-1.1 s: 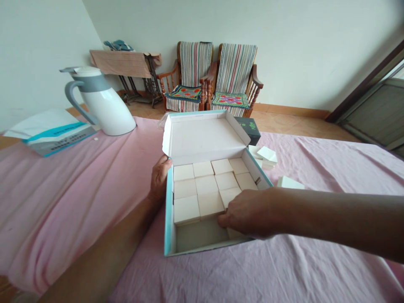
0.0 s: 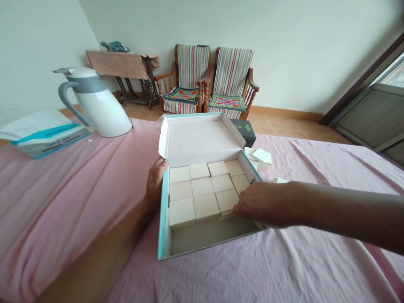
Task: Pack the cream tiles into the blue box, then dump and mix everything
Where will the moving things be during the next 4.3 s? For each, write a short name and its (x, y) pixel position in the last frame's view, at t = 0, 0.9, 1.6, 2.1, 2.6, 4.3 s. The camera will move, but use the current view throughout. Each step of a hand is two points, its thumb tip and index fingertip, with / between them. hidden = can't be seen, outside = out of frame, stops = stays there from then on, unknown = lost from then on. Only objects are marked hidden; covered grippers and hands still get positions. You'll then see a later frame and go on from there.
stack of cream tiles: (280, 180) (280, 180) (280, 180) (280, 180) (280, 180) (262, 191)

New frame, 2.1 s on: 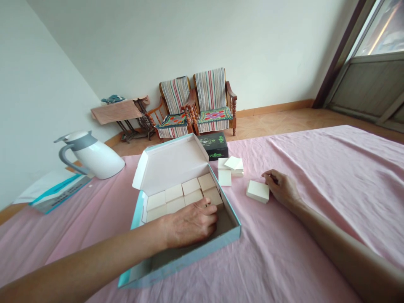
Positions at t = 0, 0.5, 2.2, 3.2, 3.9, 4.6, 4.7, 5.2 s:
stack of cream tiles: (258, 191) (258, 191) (204, 206) hidden (196, 190) (213, 196) (211, 194) (219, 212)
left hand: (211, 224)/(204, 230) (204, 223)/(210, 213) (127, 200)/(124, 190) (219, 200)/(208, 180) (206, 202)/(202, 176) (226, 209)/(218, 180) (227, 213)/(221, 187) (229, 227)/(225, 206)
right hand: (266, 176)/(263, 178) (265, 175)/(264, 177) (200, 217)/(208, 204) (198, 196)/(205, 193) (205, 192)/(208, 199) (216, 204)/(220, 202) (228, 192)/(228, 190) (260, 178)/(258, 176)

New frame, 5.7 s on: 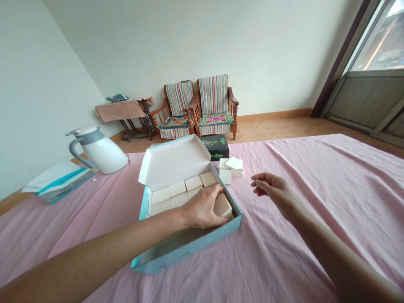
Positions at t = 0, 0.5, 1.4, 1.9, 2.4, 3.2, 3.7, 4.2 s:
stack of cream tiles: (222, 205) (224, 204) (221, 204) (216, 196) (220, 207) (222, 214) stops
left hand: (234, 222)/(229, 196) (237, 220)/(230, 194) (237, 217)/(229, 195) (226, 211)/(222, 188) (233, 222)/(227, 193) (213, 223)/(212, 234) (213, 227)/(210, 233) (199, 224)/(211, 243)
right hand: (255, 181)/(253, 180) (254, 184)/(252, 183) (253, 187)/(251, 187) (251, 187)/(249, 188) (250, 188)/(248, 189) (250, 188)/(249, 190) stops

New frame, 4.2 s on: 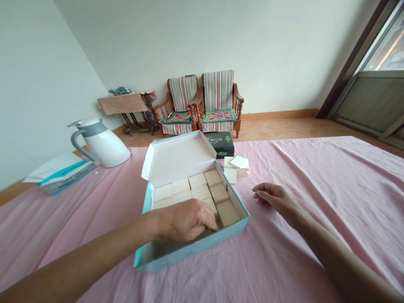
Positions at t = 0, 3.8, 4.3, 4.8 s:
cream square tile: (240, 162) (241, 158) (237, 217) (236, 220)
right hand: (256, 192)/(254, 192) (236, 164)/(233, 152) (237, 219)/(215, 205) (245, 165)/(237, 155)

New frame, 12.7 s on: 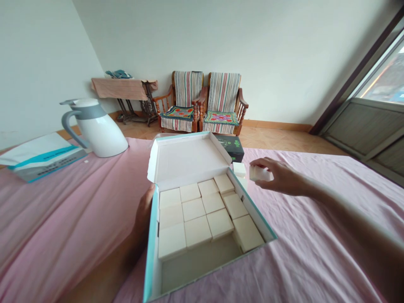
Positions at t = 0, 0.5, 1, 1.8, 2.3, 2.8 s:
small stack of cream tiles: (260, 173) (235, 207) (214, 204) (211, 203) (213, 206) (214, 206)
right hand: (259, 182)/(253, 170) (239, 220)/(224, 203) (215, 215)/(216, 202) (201, 185)/(213, 180) (224, 210)/(221, 206) (225, 193)/(223, 196)

